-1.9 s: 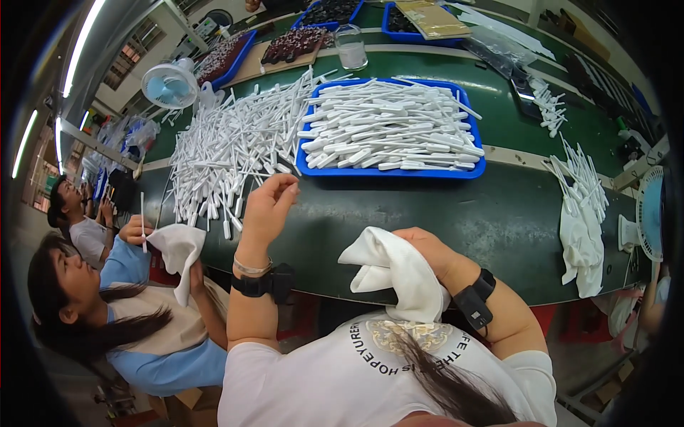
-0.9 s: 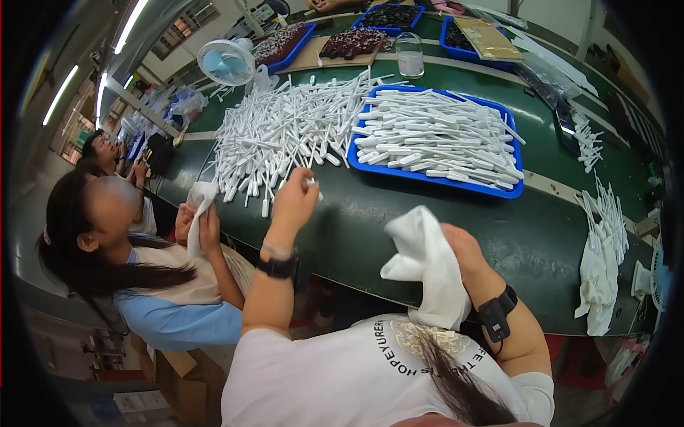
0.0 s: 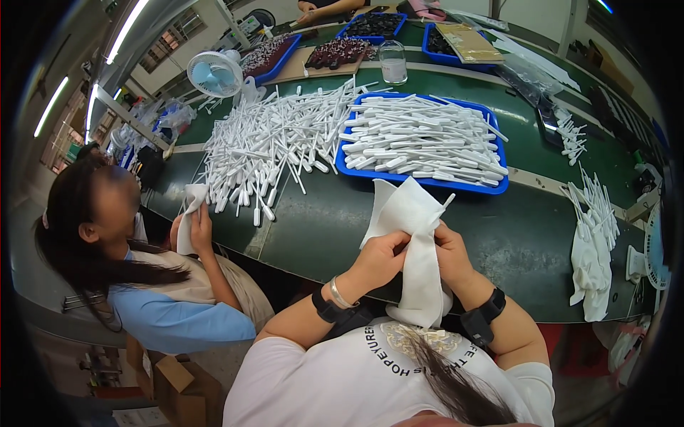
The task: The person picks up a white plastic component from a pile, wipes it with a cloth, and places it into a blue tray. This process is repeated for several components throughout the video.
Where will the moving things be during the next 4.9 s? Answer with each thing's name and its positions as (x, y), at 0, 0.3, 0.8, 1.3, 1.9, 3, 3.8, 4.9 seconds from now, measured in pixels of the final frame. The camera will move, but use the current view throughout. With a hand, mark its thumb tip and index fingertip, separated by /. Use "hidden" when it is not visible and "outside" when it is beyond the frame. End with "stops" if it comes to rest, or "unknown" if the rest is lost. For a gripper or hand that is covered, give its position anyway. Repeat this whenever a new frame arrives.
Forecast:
white wiping cloth: (415, 243) (416, 243) (420, 245) (416, 237) (420, 253) (415, 248) (403, 273) (409, 275)
white plastic stick component: (427, 221) (422, 218) (419, 216) (429, 225) (404, 264) (429, 222) (373, 233) (380, 231)
left hand: (414, 249)/(414, 243) (409, 249)/(412, 246) (408, 249)/(413, 249) (413, 254)/(410, 248) (393, 263)/(402, 277) (410, 248)/(420, 260) (367, 224)/(372, 232) (379, 223)/(383, 229)
right hand: (418, 241)/(412, 230) (415, 243)/(410, 231) (416, 241)/(412, 231) (415, 242)/(411, 230) (421, 246)/(413, 237) (416, 256)/(405, 248) (407, 259)/(399, 245) (406, 262)/(405, 246)

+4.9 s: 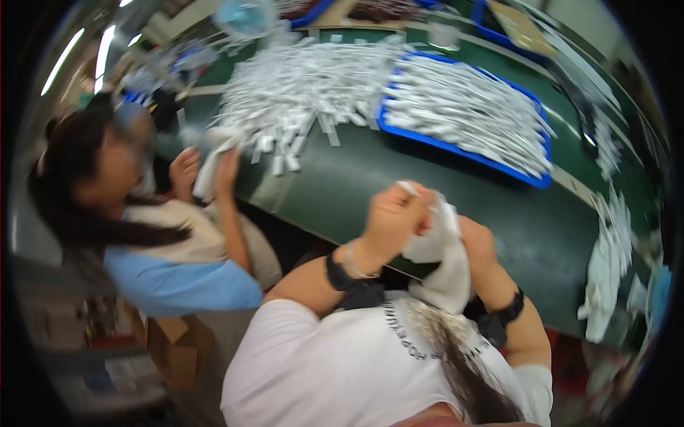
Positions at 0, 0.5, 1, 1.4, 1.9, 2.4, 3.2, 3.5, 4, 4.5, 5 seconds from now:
white wiping cloth: (444, 256) (452, 248) (465, 243) (451, 251) (451, 254) (444, 238) (470, 262) (532, 267) (522, 263) (525, 223) (473, 240)
white plastic stick component: (425, 203) (451, 247) (413, 190) (418, 190) (420, 190) (457, 237) (431, 192) (456, 81) (461, 73) hidden hidden
left hand: (426, 194)/(428, 201) (459, 264)/(454, 252) (385, 164)/(397, 177) (414, 179)/(419, 181) (441, 211)/(444, 206) (452, 262)/(450, 269) (399, 205)/(399, 198) (453, 86)/(458, 78) (463, 83)/(462, 76) (461, 279)/(491, 212) (467, 225)/(480, 189)
right hand: (443, 241)/(445, 223) (454, 216)/(443, 212) (474, 203)/(462, 197) (451, 217)/(440, 215) (450, 223)/(445, 221) (458, 218)/(447, 216) (475, 216)/(483, 215) (541, 221)/(545, 211) (539, 228)/(538, 222) (559, 196)/(530, 174) (515, 224)/(489, 201)

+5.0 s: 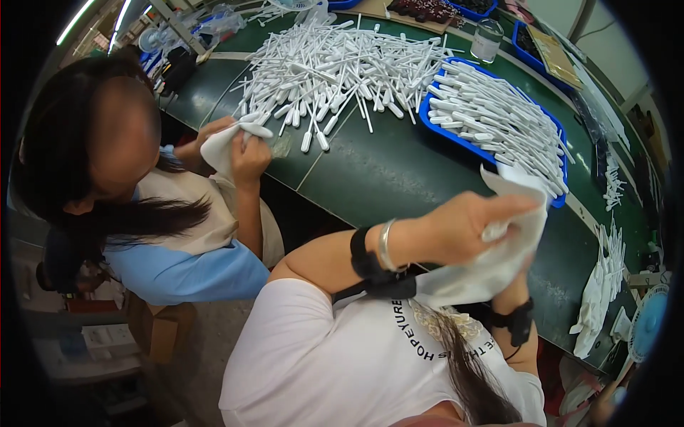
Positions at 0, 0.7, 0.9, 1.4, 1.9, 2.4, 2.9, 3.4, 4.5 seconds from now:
white wiping cloth: (500, 246) (486, 240) (521, 250) (528, 258) (478, 244) (485, 241) (485, 243) (470, 234) (467, 238)
white plastic stick component: hidden hidden hidden hidden (399, 175) (434, 186) (469, 199) (487, 201) (482, 223)
left hand: (504, 232)/(518, 201) (339, 128)/(330, 123) (400, 99)/(399, 97) (343, 155)/(347, 154) (400, 201)/(406, 199) (430, 212)/(439, 218) (459, 223)/(465, 230) (470, 224)/(466, 209) (455, 228)/(453, 235)
right hand: (533, 236)/(515, 211) (447, 249)/(470, 227) (523, 244)/(549, 245) (549, 238)/(565, 250) (466, 233)/(483, 237) (467, 232)/(482, 230) (477, 221)/(476, 211) (484, 210)/(475, 198) (465, 228)/(458, 213)

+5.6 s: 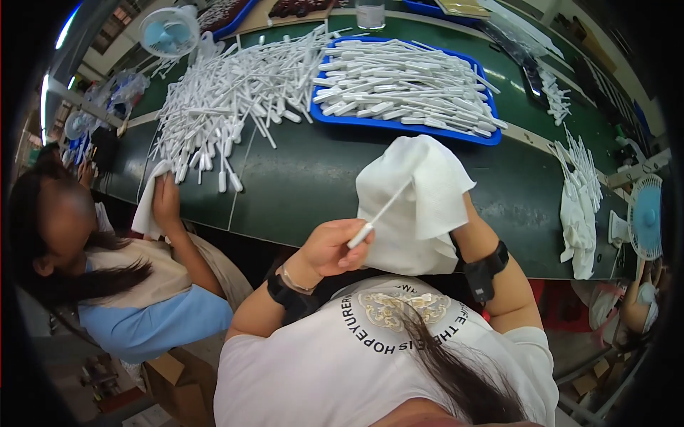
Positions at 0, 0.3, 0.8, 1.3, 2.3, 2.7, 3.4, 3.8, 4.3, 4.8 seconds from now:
white wiping cloth: (417, 203) (424, 211) (390, 208) (406, 214) (389, 206) (386, 225) (411, 222) (390, 235) (405, 227) (436, 194)
white plastic stick component: (382, 213) (386, 213) (397, 171) (349, 161) (341, 167) (362, 169) (373, 193) (379, 207) (359, 210) (394, 162)
left hand: (359, 222)/(368, 240) (361, 226)/(362, 226) (376, 200)/(385, 201) (351, 155)/(354, 161) (310, 139)/(314, 152) (355, 155)/(353, 161) (402, 218)/(400, 218) (374, 211)/(373, 205) (360, 220)/(358, 208) (405, 187)/(410, 175)
right hand: (413, 176)/(409, 156) (438, 183)/(427, 161) (394, 179)/(384, 170) (395, 183)/(389, 187) (399, 169)/(379, 167) (396, 190)/(375, 178) (406, 195)/(392, 193) (377, 182)/(362, 184) (411, 193)/(392, 198) (484, 166)/(449, 149)

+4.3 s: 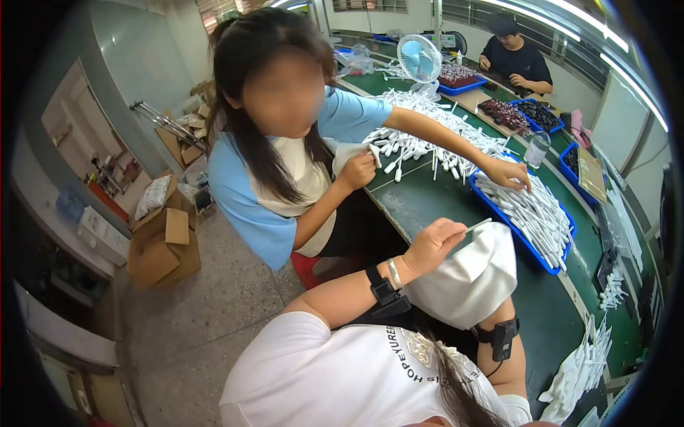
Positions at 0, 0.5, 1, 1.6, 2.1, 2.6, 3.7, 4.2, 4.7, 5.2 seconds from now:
white wiping cloth: (470, 275) (503, 265) (490, 276) (482, 283) (490, 282) (501, 295) (510, 282) (508, 275) (484, 274) (485, 271)
white plastic stick component: (466, 231) (498, 222) (492, 253) (501, 259) (480, 254) (513, 188) hidden hidden hidden hidden
white plastic stick component: hidden hidden hidden hidden hidden hidden (536, 189) (477, 214) (461, 233) (471, 236)
left hand: (462, 236)/(465, 230) (495, 237)/(500, 237) (479, 258)/(479, 260) (471, 262)/(476, 256) (460, 252)/(459, 250) (511, 188)/(511, 184) (525, 183)/(530, 183) (479, 225)/(486, 231) (467, 249)/(473, 249) (466, 256)/(471, 257)
right hand: (489, 257)/(477, 253) (538, 265)/(526, 243) (475, 268)/(485, 259) (477, 276)/(477, 266) (495, 273)/(506, 264) (499, 304)/(512, 288) (503, 288)/(516, 274) (501, 268)/(514, 254) (476, 258)/(481, 247) (469, 266)/(472, 251)

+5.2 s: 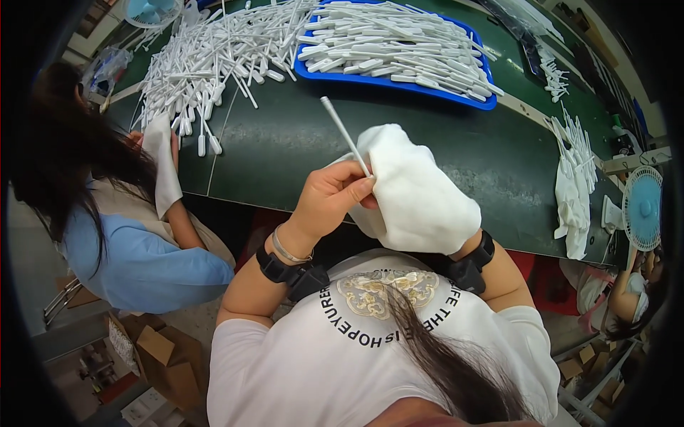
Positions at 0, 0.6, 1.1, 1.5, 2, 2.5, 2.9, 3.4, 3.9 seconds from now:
white wiping cloth: (413, 192) (426, 198) (413, 200) (390, 199) (382, 176) (368, 185) (388, 192) (464, 154) (443, 137)
white plastic stick component: (355, 152) (327, 153) (348, 150) (348, 145) (330, 141) (342, 159) (354, 58) (382, 7) hidden
left hand: (370, 184)/(378, 177) (345, 171)/(357, 164) (366, 187)/(374, 177) (365, 180)/(376, 169) (361, 172)/(363, 160) (355, 173)/(352, 161) (360, 65)/(372, 64) (377, 19)/(378, 18) (387, 33)/(385, 27)
right hand: (384, 200)/(373, 179) (403, 196)/(401, 182) (374, 202)/(379, 187) (351, 197)/(347, 179) (350, 177)/(355, 157) (335, 198)/(338, 154) (354, 212)/(368, 167) (437, 184)/(503, 155) (386, 182)/(423, 119)

